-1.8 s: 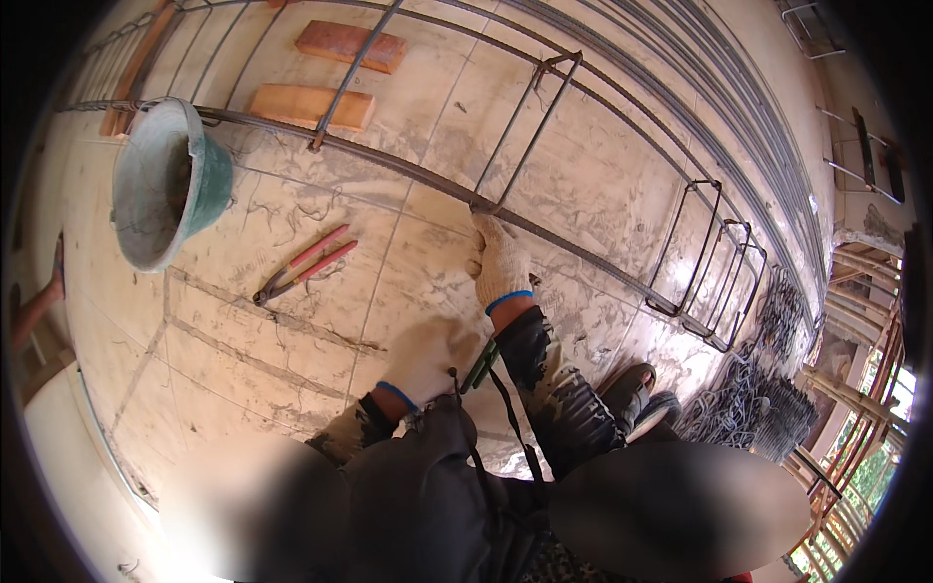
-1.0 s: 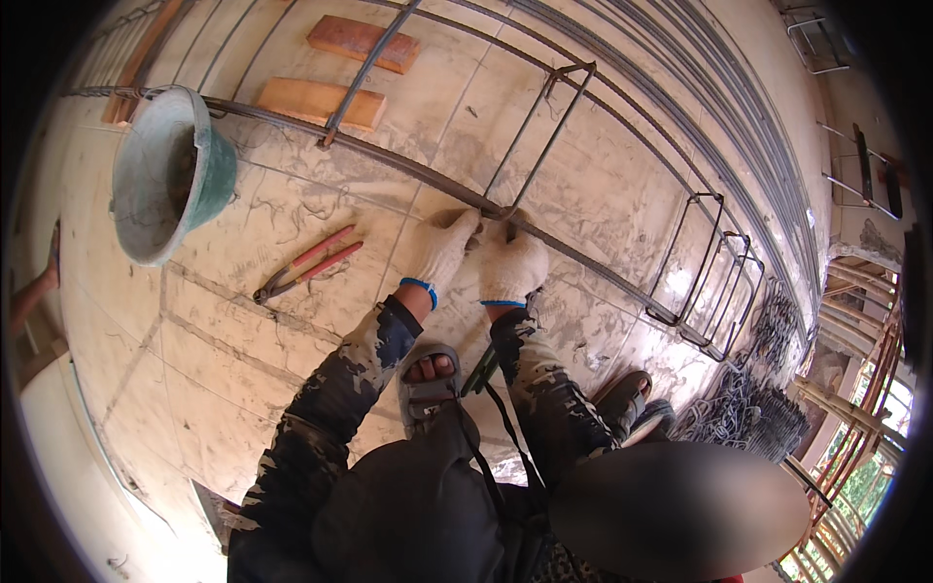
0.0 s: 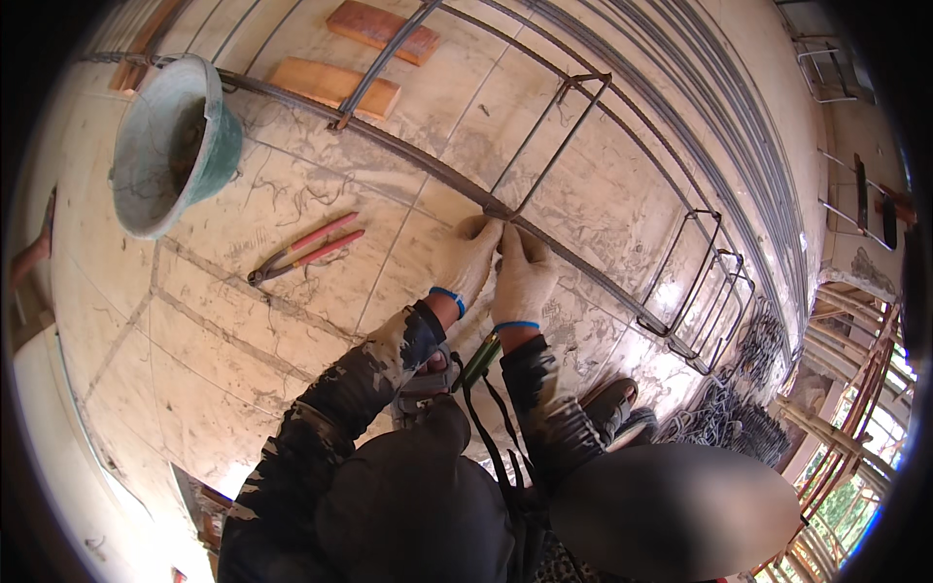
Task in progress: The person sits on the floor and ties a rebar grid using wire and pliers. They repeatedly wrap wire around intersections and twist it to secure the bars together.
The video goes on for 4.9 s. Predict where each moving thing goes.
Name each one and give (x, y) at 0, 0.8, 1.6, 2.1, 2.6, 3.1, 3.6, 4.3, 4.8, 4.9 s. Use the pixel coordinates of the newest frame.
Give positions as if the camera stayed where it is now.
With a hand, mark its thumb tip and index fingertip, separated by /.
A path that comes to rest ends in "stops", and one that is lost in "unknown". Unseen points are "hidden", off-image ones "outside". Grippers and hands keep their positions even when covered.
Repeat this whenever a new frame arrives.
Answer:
short piece of tie wire: (504, 222) (506, 228) (497, 210) (495, 210) (496, 213) (492, 213) (382, 233) hidden hidden hidden
left hand: (495, 219)/(499, 224) (507, 231)/(511, 235) (483, 202)/(482, 209) (479, 206)/(480, 208) (491, 217)/(492, 214) (478, 215)/(475, 215) (383, 218)/(383, 224) (520, 285)/(526, 282) (572, 366)/(559, 336) (553, 344)/(535, 303)
right hand: (511, 228)/(507, 227) (498, 289)/(499, 282) (507, 219)/(492, 198) (503, 212)/(498, 201) (512, 207)/(501, 199) (515, 210)/(505, 197) (557, 194)/(552, 183) (505, 275)/(537, 246) (547, 321)/(535, 304) (514, 334)/(515, 328)

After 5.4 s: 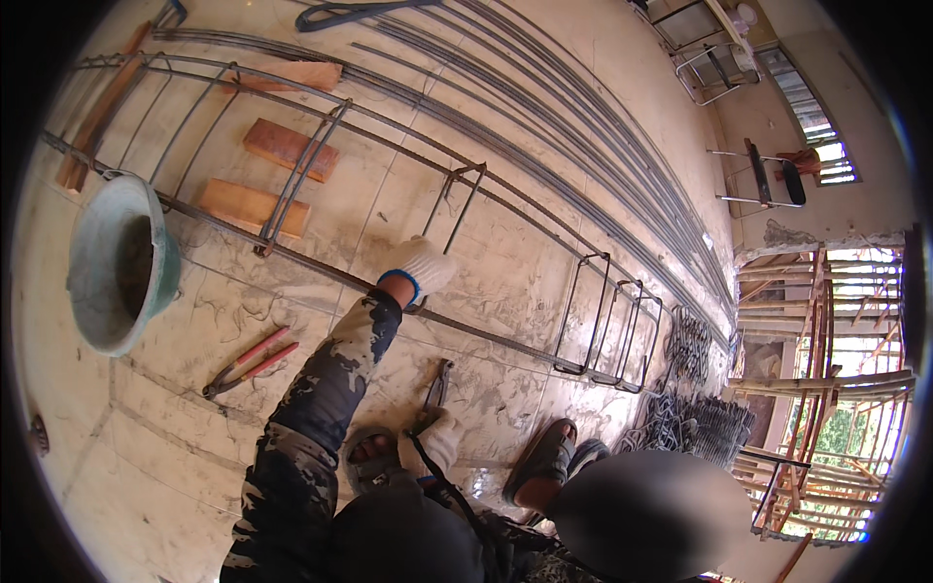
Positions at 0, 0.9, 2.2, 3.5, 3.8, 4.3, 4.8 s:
green-handled pliers: (436, 394) (573, 155) (496, 164) (537, 206) (556, 254) (413, 221) (392, 217)
left hand: (454, 265)/(424, 251) (463, 268)/(434, 258) (452, 277)/(425, 262) (452, 274)/(416, 283) (396, 238)/(378, 229) (413, 340)/(390, 332) (419, 334)/(401, 327)
right hand: (412, 426)/(442, 421) (619, 202)/(607, 171) (523, 168)/(521, 162) (555, 247)/(538, 238) (573, 284)/(559, 265) (436, 214)/(414, 209) (391, 260)/(382, 260)

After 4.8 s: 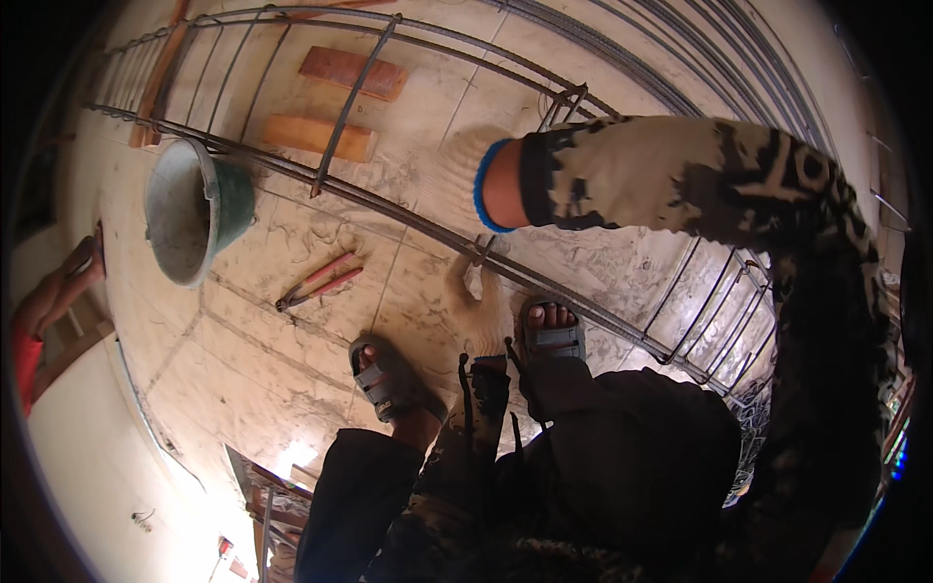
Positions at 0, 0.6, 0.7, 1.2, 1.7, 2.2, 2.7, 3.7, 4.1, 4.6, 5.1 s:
green-handled pliers: (421, 154) (402, 146) (411, 134) (469, 71) (540, 10) (587, 72) (567, 71) (541, 33) (543, 38) (538, 38) (533, 38)
left hand: (483, 269)/(467, 257) (498, 272)/(483, 264) (499, 270)/(485, 263) (500, 274)/(486, 267) (551, 199)/(512, 167) (540, 211)/(531, 179) (540, 209)/(537, 188) (547, 201)/(530, 171) (547, 203)/(536, 177) (548, 213)/(532, 182) (549, 208)/(527, 175)
right hand: (443, 193)/(439, 188) (457, 150)/(446, 135) (483, 138)/(475, 123) (505, 90)/(507, 84) (601, 35)/outside (605, 56)/(614, 46) (616, 101)/(621, 90) (581, 20)/(559, 17) (578, 37)/(573, 26) (552, 39)/(552, 31) (576, 43)/(583, 39)

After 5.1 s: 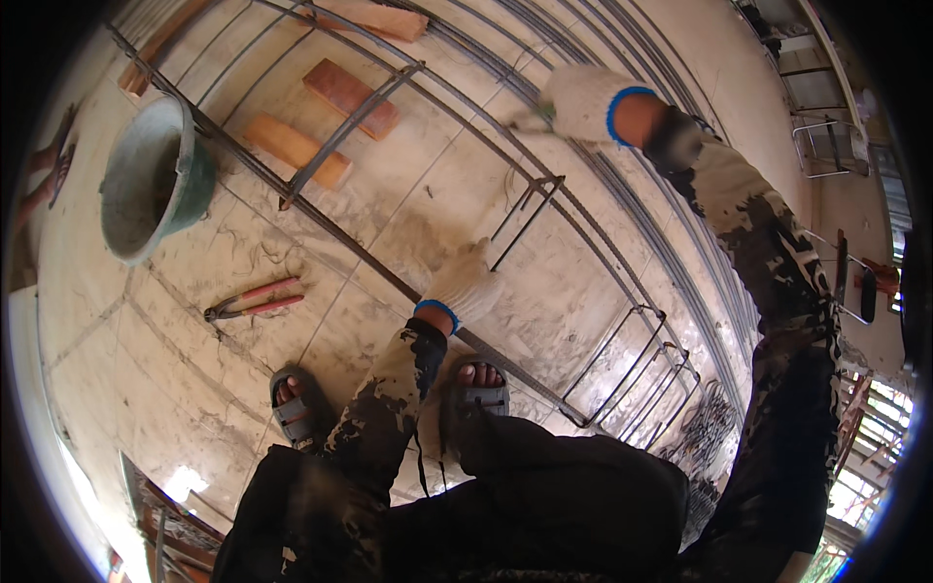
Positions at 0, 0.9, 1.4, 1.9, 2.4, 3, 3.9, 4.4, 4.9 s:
green-handled pliers: (531, 117) (509, 170) (534, 183) (475, 145) (543, 190) (662, 243) (586, 213) (599, 176) (590, 170)
left hand: (496, 273)/(480, 239) (500, 274)/(484, 247) (506, 271)/(491, 253) (502, 274)/(488, 249) (504, 275)/(485, 249) (502, 269)/(489, 242) (536, 265)/(511, 217) (526, 265)/(505, 239) (526, 267)/(504, 241)
right hand: (567, 131)/(573, 128) (528, 170)/(546, 163) (545, 156)/(534, 153) (532, 139)/(508, 138) (579, 172)/(555, 169) (650, 300)/(658, 257) (634, 250)/(607, 236) (651, 178)/(626, 181) (637, 158)/(611, 163)

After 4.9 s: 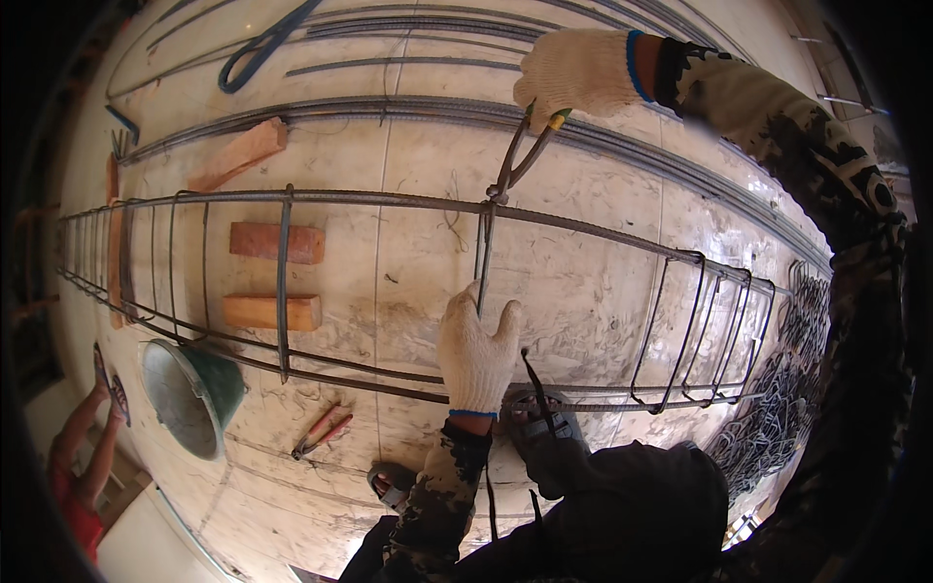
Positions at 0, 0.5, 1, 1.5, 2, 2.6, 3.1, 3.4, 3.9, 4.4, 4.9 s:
green-handled pliers: (522, 150) (512, 140) (532, 141) (521, 139) (475, 155) (454, 108) (433, 106) (438, 97) (435, 100) (427, 102) (437, 108)
left hand: (512, 303)/(479, 285) (510, 305)/(479, 285) (514, 304)/(490, 284) (508, 297)/(480, 283) (467, 258)/(410, 224) (478, 117)/(488, 136) (472, 142)/(470, 129) (470, 155)/(467, 139) (455, 160)/(451, 158) (457, 159)/(453, 146) (486, 142)/(485, 146)
right hand: (564, 101)/(541, 125) (536, 93)/(506, 114) (554, 92)/(530, 85) (549, 98)/(525, 93) (488, 118)/(488, 116) (452, 71)/outside (362, 97)/(448, 42) (373, 87)/(466, 32) (368, 95)/(464, 34) (396, 95)/(412, 67) (427, 106)/(383, 66)

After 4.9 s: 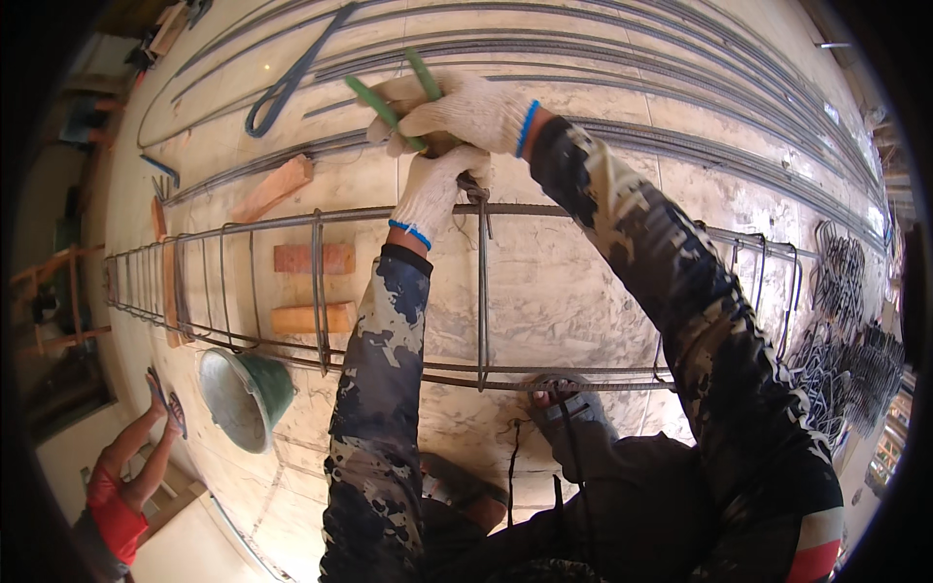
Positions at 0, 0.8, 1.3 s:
green-handled pliers: (426, 128) (446, 203) (462, 93)
left hand: (477, 149)/(479, 153) (437, 233)/(436, 223) (513, 292)/(451, 272)
right hand: (409, 130)/(374, 103) (483, 214)/(426, 178) (530, 133)/(519, 117)

